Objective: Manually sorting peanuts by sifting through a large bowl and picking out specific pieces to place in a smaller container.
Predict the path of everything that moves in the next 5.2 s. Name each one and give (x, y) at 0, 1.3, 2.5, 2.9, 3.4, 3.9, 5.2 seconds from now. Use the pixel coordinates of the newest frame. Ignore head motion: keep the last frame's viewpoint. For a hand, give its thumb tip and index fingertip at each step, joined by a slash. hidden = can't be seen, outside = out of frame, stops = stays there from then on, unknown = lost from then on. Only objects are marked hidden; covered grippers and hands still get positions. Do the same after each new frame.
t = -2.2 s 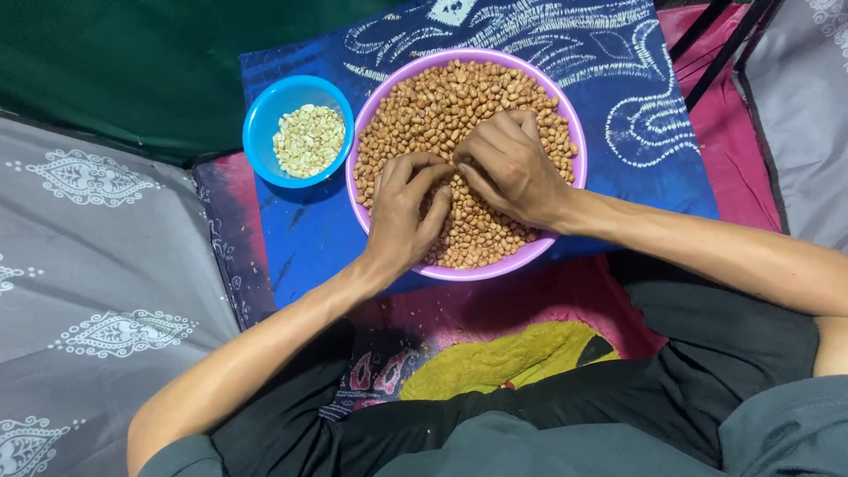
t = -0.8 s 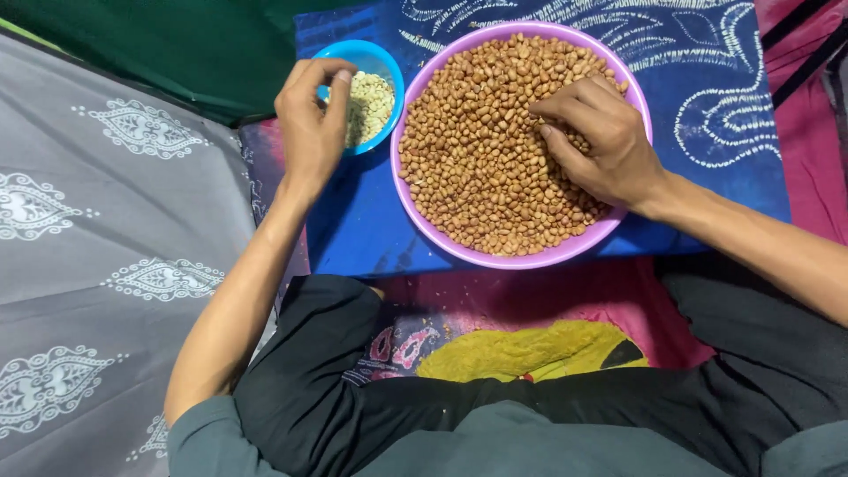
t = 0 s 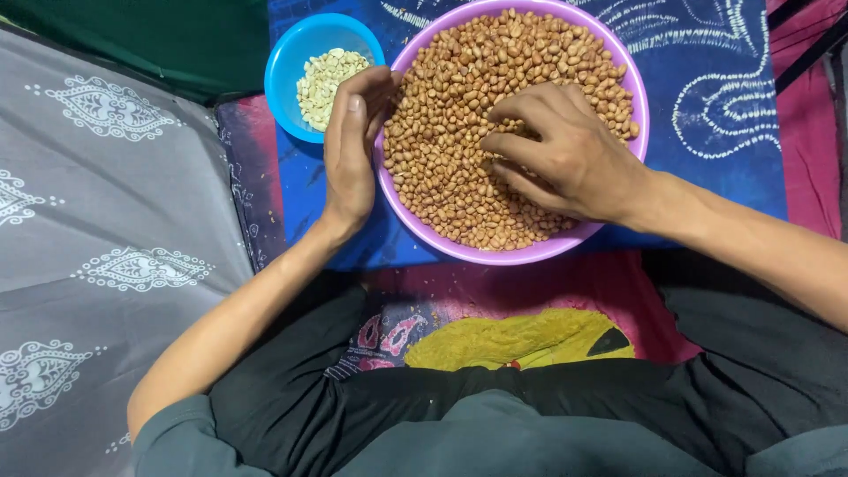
left hand: (353, 102)/(388, 72) (434, 135)/(445, 92) (501, 163)/(492, 159) (480, 142)/(479, 133) (486, 124)/(479, 121) (489, 130)/(486, 125) (339, 88)/(332, 88)
right hand: (496, 167)/(489, 144) (485, 82)/(478, 82) (545, 106)/(546, 100) (546, 117)/(538, 107) (521, 145)/(516, 135) (519, 147)/(528, 134) (508, 149)/(517, 141)

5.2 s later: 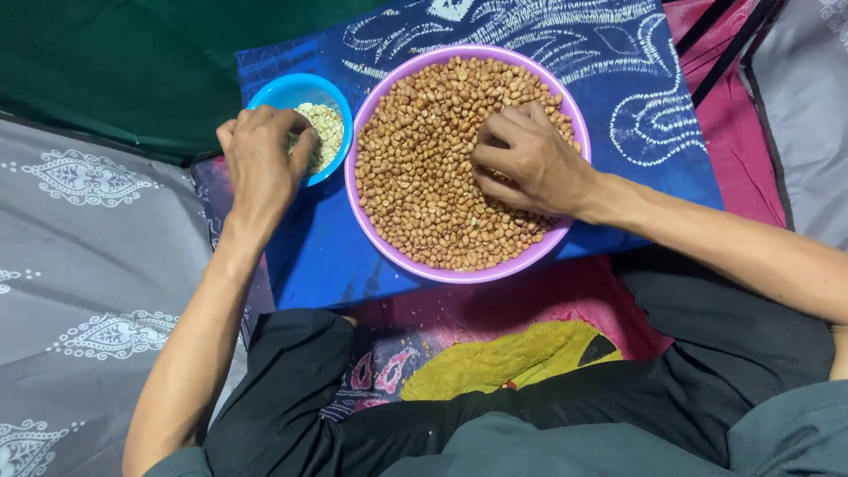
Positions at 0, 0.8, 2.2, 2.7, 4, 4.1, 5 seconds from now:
left hand: (312, 135)/(306, 135) (456, 175)/(459, 155) (327, 138)/(333, 123) (328, 132)/(327, 115) (437, 173)/(438, 159) (398, 137)/(401, 125) (394, 156)/(407, 141)
right hand: (469, 173)/(477, 165) (464, 172)/(463, 162) (478, 203)/(477, 197) (479, 210)/(482, 204) (466, 179)/(481, 171) (473, 166)/(486, 162) (492, 155)/(487, 151)

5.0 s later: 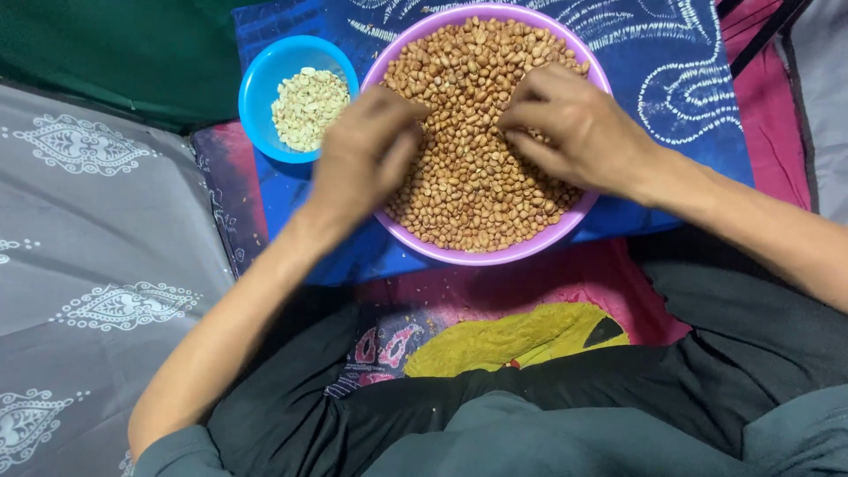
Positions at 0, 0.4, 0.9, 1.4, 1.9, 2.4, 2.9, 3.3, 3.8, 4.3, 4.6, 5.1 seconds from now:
left hand: (409, 130)/(424, 114) (464, 168)/(472, 153) (462, 164)/(477, 155) (475, 166)/(476, 153) (471, 166)/(473, 160) (362, 126)/(361, 137) (439, 163)/(441, 153) (438, 169)/(431, 161) (386, 113)/(376, 104) (312, 114)/(313, 105) (382, 132)/(383, 109) (431, 180)/(406, 105)
right hand: (514, 132)/(509, 127) (506, 140)/(512, 137) (496, 142)/(506, 133) (483, 150)/(488, 147) (478, 162)/(484, 152) (495, 142)/(506, 139) (501, 131)/(508, 127) (500, 133)/(511, 133) (501, 137)/(513, 137) (498, 133)/(513, 138) (519, 108)/(517, 108) (530, 93)/(522, 79)

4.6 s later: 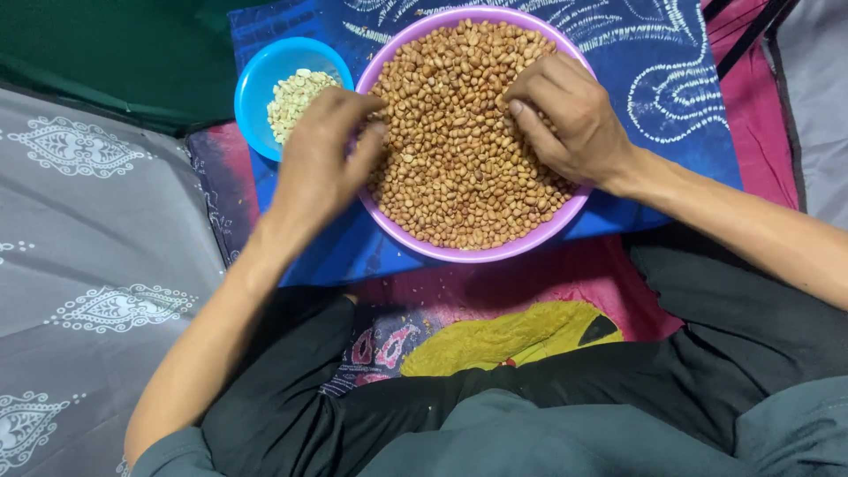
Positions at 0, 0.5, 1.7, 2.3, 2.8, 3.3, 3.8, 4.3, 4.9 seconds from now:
handful of brown peanuts: hidden hidden hidden hidden hidden hidden hidden (483, 121) (458, 116)
left hand: (379, 128)/(380, 106) (429, 176)/(403, 102) (406, 131)/(407, 86) (445, 166)/(417, 85) (425, 158)/(408, 86) (392, 138)/(393, 79) (406, 143)/(403, 89) (427, 147)/(416, 90) (401, 141)/(404, 88)
right hand: (514, 103)/(512, 103) (525, 88)/(516, 75) (462, 98)/(433, 113) (523, 93)/(513, 87) (475, 78)/(461, 104) (495, 40)/(459, 86) (527, 55)/(513, 49) (473, 90)/(459, 115) (465, 42)/(429, 94)

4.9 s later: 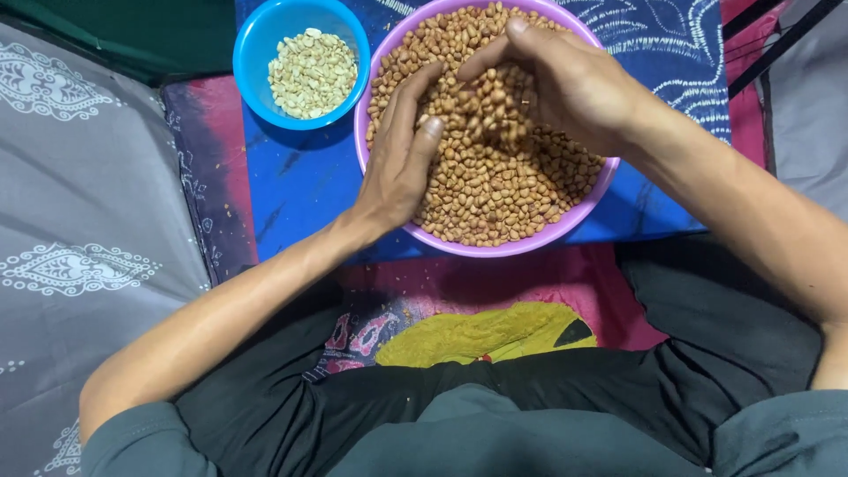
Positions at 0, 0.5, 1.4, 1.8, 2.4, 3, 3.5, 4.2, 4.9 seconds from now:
handful of brown peanuts: hidden hidden hidden (528, 55) (550, 51) hidden hidden hidden hidden
left hand: (432, 123)/(436, 67) (414, 112)/(427, 60) (429, 118)/(443, 76) (426, 117)/(441, 76) (425, 117)/(438, 73) (410, 114)/(434, 77) (417, 113)/(433, 74) (435, 122)/(447, 81) (434, 121)/(443, 82)
right hand: (519, 23)/(467, 76) (468, 155)/(463, 139) (469, 144)/(481, 132) (492, 51)/(493, 60) (520, 77)/(504, 54) (480, 183)/(465, 165) (446, 212)/(431, 204) (449, 216)/(440, 185) (482, 76)/(483, 82)

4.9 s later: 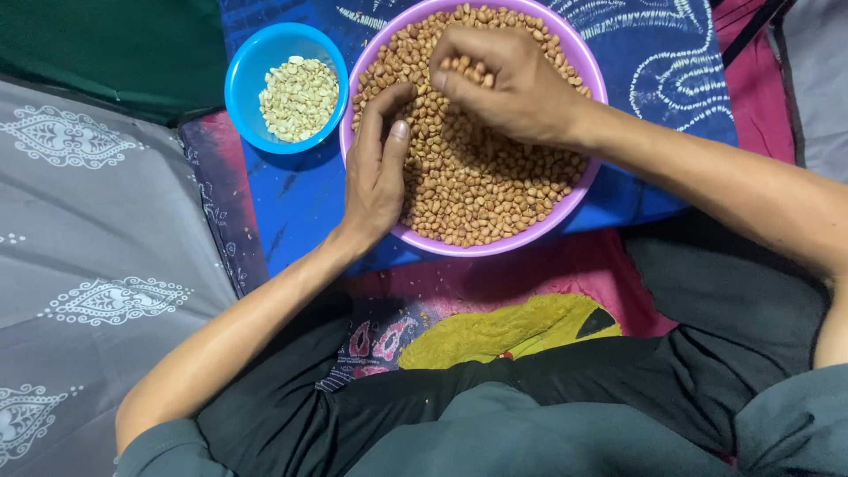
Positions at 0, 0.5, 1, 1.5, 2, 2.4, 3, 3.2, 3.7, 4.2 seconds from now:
handful of brown peanuts: (468, 70) (491, 91) hidden hidden hidden hidden hidden hidden hidden hidden
handful of brown peanuts: hidden hidden hidden (466, 113) (486, 107) hidden hidden hidden hidden hidden
left hand: (400, 129)/(407, 90) (397, 128)/(405, 88) (405, 129)/(407, 87) (453, 168)/(421, 87) (423, 154)/(406, 88) (422, 153)/(407, 87) (473, 175)/(444, 89) (453, 161)/(443, 103) (446, 153)/(441, 124) (446, 127)/(442, 133)
right hand: (440, 79)/(443, 85) (472, 108)/(460, 103) (497, 87)/(515, 104) (465, 53)/(462, 60) (510, 12)/(446, 85) (481, 101)/(462, 102) (473, 82)/(470, 116) (489, 64)/(477, 81) (488, 72)/(468, 98) (469, 134)/(449, 109)

